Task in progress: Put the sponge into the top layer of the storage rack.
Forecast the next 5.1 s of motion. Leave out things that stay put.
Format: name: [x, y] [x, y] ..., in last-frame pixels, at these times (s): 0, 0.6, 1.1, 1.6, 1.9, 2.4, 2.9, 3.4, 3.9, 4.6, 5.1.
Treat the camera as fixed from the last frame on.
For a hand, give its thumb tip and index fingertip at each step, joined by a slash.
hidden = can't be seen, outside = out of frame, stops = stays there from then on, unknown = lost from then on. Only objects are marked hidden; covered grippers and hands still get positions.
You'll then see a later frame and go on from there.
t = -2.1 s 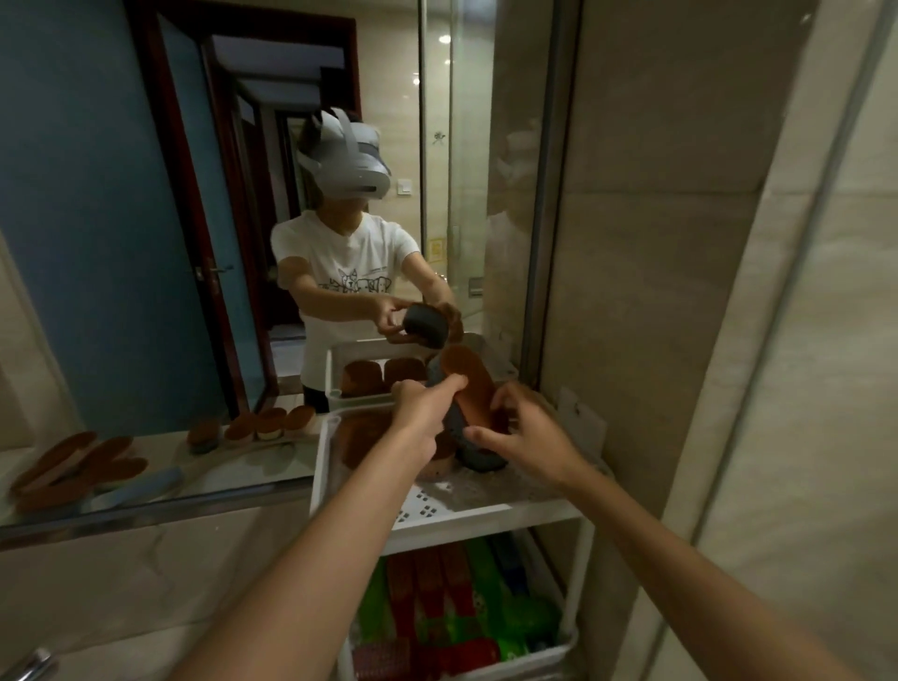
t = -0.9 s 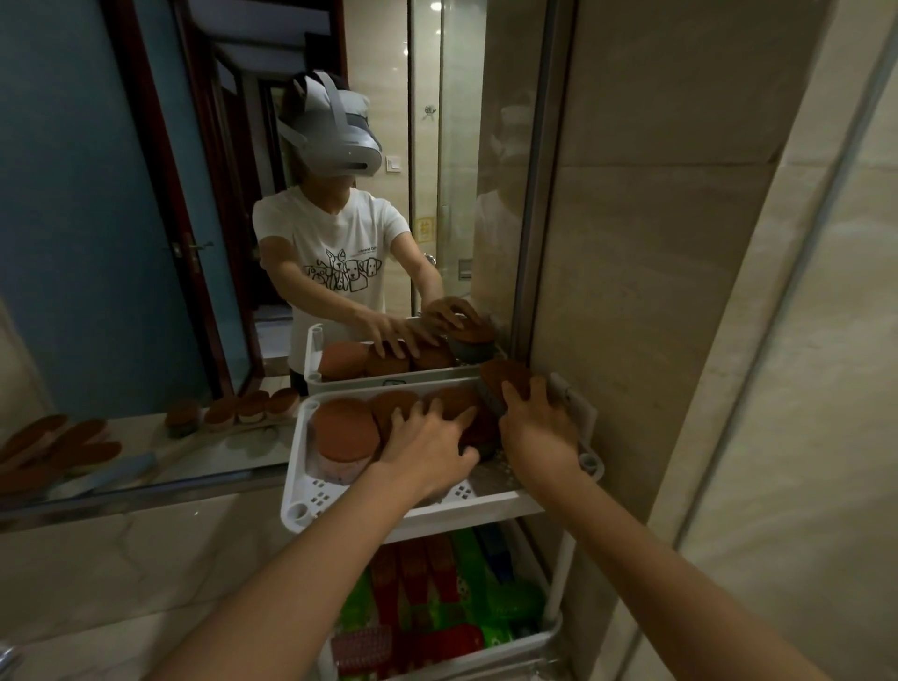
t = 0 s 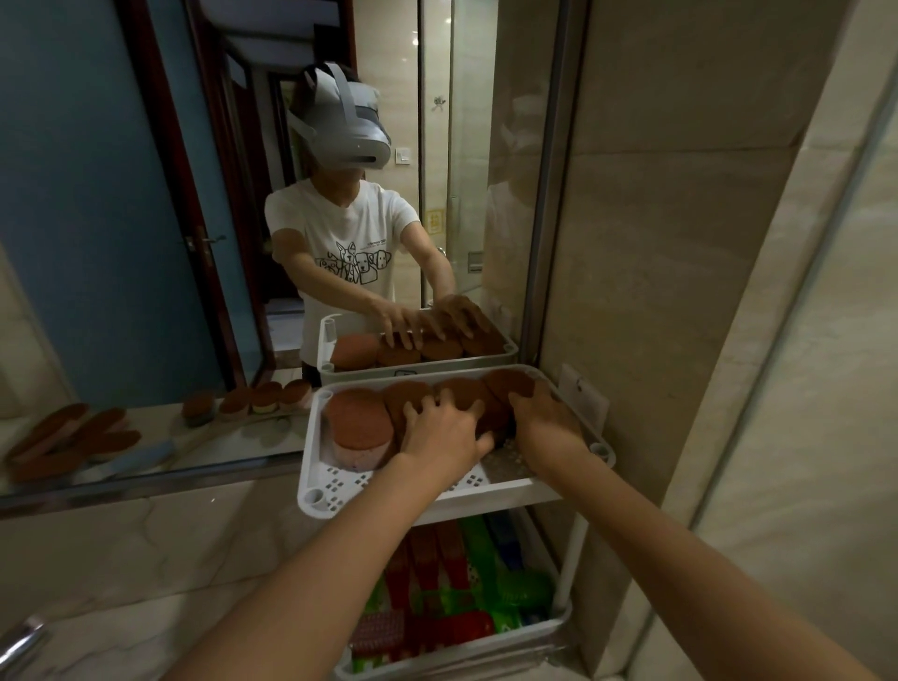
blue sponge with brown top: [511, 389] [512, 389] [509, 392] [519, 393] [531, 406] stops
yellow sponge with brown top: hidden hidden hidden hidden hidden outside outside outside outside [434, 434] [420, 466]
oval sponge with brown top: hidden hidden hidden hidden hidden outside outside outside outside [517, 434] [511, 455]
left hand: [488, 433]/[477, 400] [406, 443]/[411, 396] [441, 437]/[423, 399] [441, 423]/[421, 385] [373, 400]/[371, 378] outside outside outside outside/[233, 635] [437, 474]/[443, 378] [420, 500]/[437, 434]
right hand: [521, 422]/[515, 398] [465, 439]/[465, 395] [462, 434]/[461, 392] [469, 432]/[461, 392] [434, 406]/[426, 370] outside outside outside outside/[359, 642] [500, 460]/[503, 382] [510, 491]/[492, 439]

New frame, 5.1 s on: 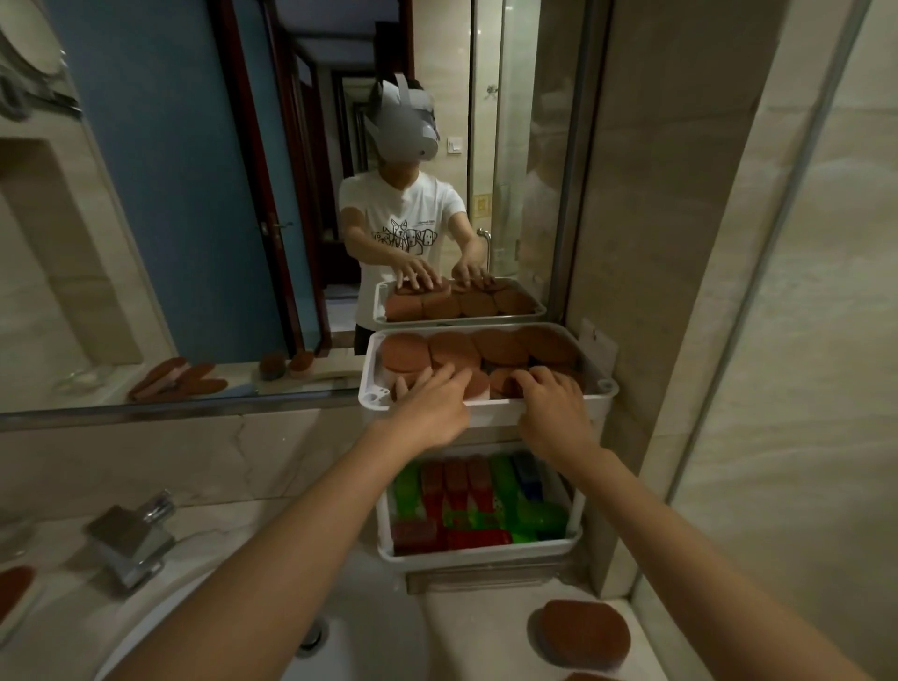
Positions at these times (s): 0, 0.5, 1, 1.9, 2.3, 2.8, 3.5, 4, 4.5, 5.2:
blue sponge with brown top: outside outside outside outside [156, 560] [375, 334] [415, 335] [407, 337] stops
pink sponge with brown top: outside outside outside outside [231, 557] [437, 335] [465, 329] [456, 330] [454, 333] [458, 341]
left hand: [450, 406]/[466, 362] [400, 398]/[417, 361] outside outside [144, 568]/[112, 545] [362, 324]/[342, 313] [398, 323]/[399, 329] [384, 327]/[386, 331] [386, 318]/[375, 320] [476, 610]/[480, 598]
right hand: [523, 408]/[512, 369] [470, 438]/[464, 394] outside outside [248, 567]/[292, 530] [445, 335]/[477, 318] [475, 317]/[478, 316] [466, 318]/[468, 319] [466, 318]/[460, 313] outside/[538, 665]

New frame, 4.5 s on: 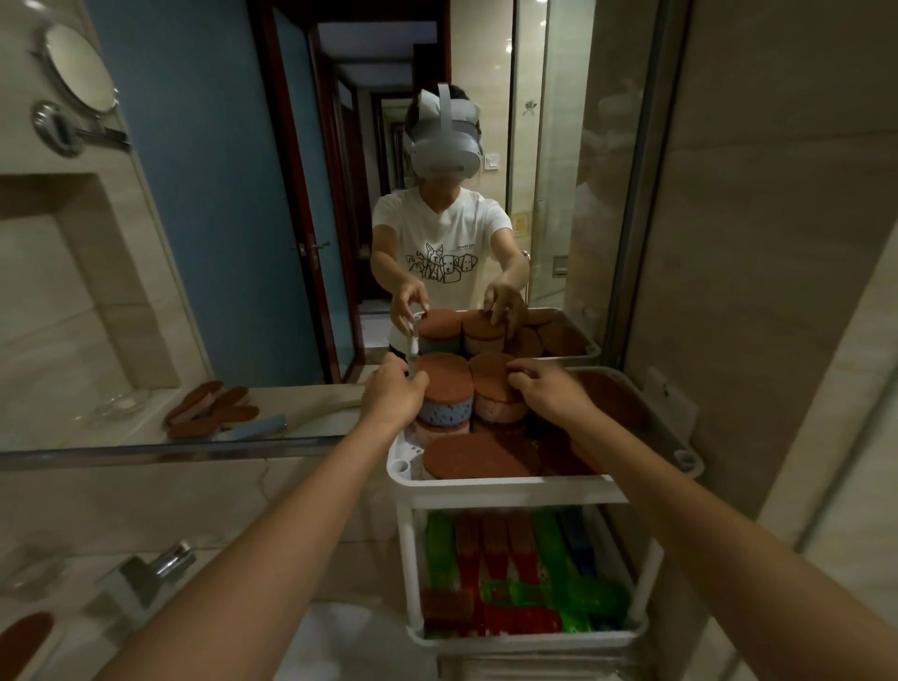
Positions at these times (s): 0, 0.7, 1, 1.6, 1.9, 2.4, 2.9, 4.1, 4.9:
blue sponge with brown top: outside outside outside outside outside [493, 373] [477, 333] [595, 324] [600, 369]
orange sponge with brown top: outside outside outside outside outside [566, 448] [562, 373] [553, 381] [553, 381]
left hand: [420, 369]/[408, 369] outside outside outside outside [485, 403]/[448, 375] [456, 309]/[424, 296] [536, 328]/[539, 314] [561, 388]/[555, 347]
right hand: [512, 370]/[505, 360] outside outside outside outside [565, 406]/[595, 397] [575, 345]/[577, 353] [584, 347]/[608, 299] [594, 392]/[588, 348]

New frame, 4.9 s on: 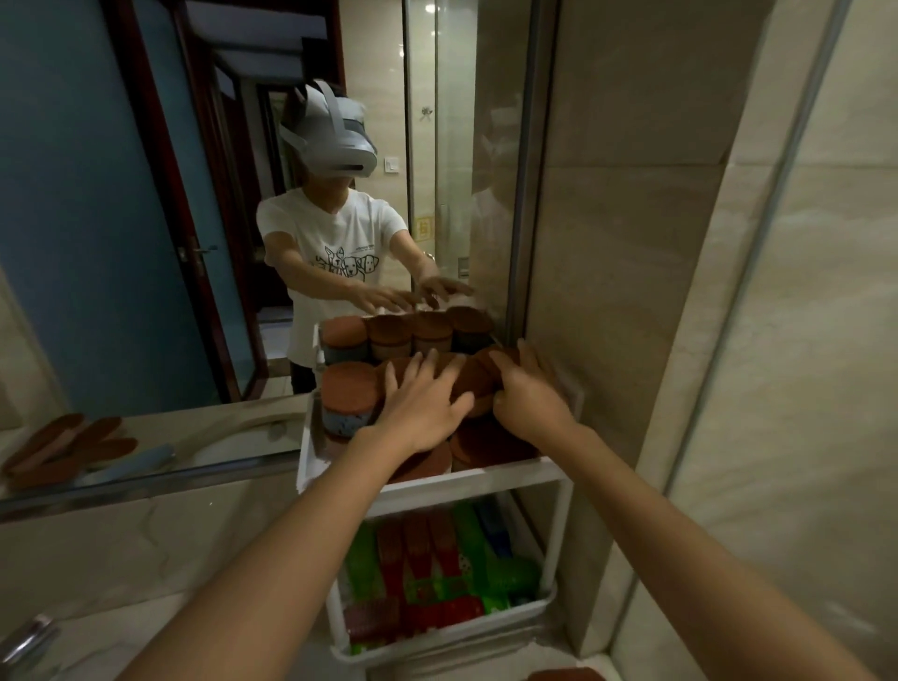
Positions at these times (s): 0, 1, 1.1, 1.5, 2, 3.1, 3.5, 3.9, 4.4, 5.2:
yellow sponge with brown top: hidden outside outside outside outside [417, 432] [417, 440] [418, 439] [400, 442] [400, 442]
blue sponge with brown top: [565, 675] [565, 675] [565, 675] outside outside [493, 403] [491, 425] [493, 428] [504, 429] [504, 429]
left hand: [468, 386]/[460, 347] outside outside outside outside [431, 452]/[433, 384] [413, 452]/[435, 387] [427, 457]/[430, 401] [396, 441]/[389, 402] outside
right hand: [497, 388]/[489, 347] outside outside outside outside [501, 428]/[500, 365] [505, 442]/[484, 377] [514, 444]/[481, 392] [440, 470]/[423, 422] outside

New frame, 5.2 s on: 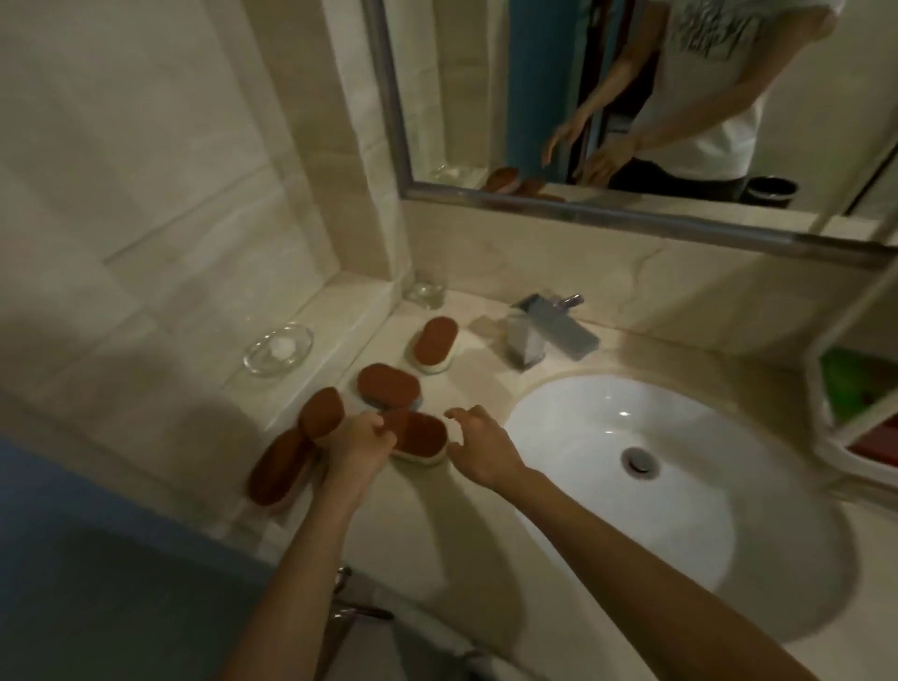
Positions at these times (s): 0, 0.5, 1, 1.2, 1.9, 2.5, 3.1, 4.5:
pink sponge with brown top: hidden [359, 458] [395, 480] [429, 435] outside outside outside outside
yellow sponge with brown top: [417, 435] [398, 439] [463, 454] [496, 419] outside outside outside outside
left hand: [384, 431]/[382, 430] [377, 488]/[328, 441] [415, 445]/[406, 471] [452, 411]/[437, 429] outside outside outside outside
right hand: [450, 443]/[445, 415] [390, 458]/[413, 418] [444, 448]/[476, 434] [476, 415]/[520, 385] outside outside outside outside

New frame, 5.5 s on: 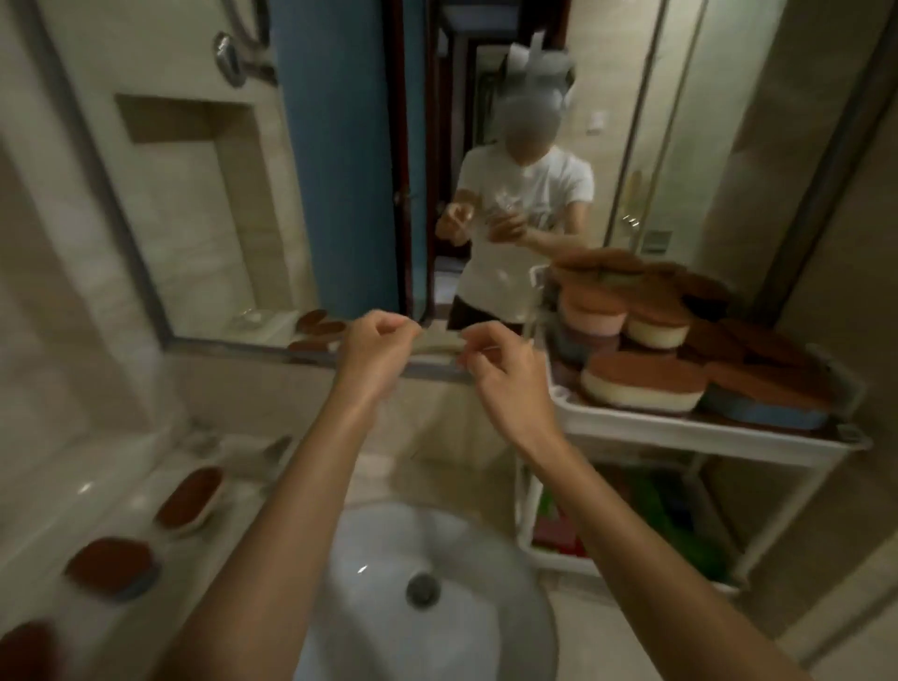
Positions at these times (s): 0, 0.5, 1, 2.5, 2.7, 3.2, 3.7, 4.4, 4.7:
pink sponge with brown top: [25, 653] [25, 653] outside [525, 322] [597, 296] [612, 286] [620, 292] [712, 278] [759, 314]
peach sponge with brown top: hidden outside outside [579, 284] [722, 262] [714, 315] [714, 322] [725, 323] [725, 323]
left hand: [414, 318]/[417, 317] [0, 630]/[10, 649] outside [518, 286]/[483, 277] [602, 253]/[569, 247] [630, 242]/[586, 248] [653, 245]/[612, 251] [734, 262]/[725, 264] [718, 319]/[707, 294]
right hand: [473, 358]/[459, 342] [94, 618]/[102, 574] outside/[55, 655] [590, 288]/[629, 287] [732, 262]/[755, 270] [731, 304]/[730, 316] [709, 303]/[713, 301] [757, 277]/[776, 246] [781, 318]/[806, 284]

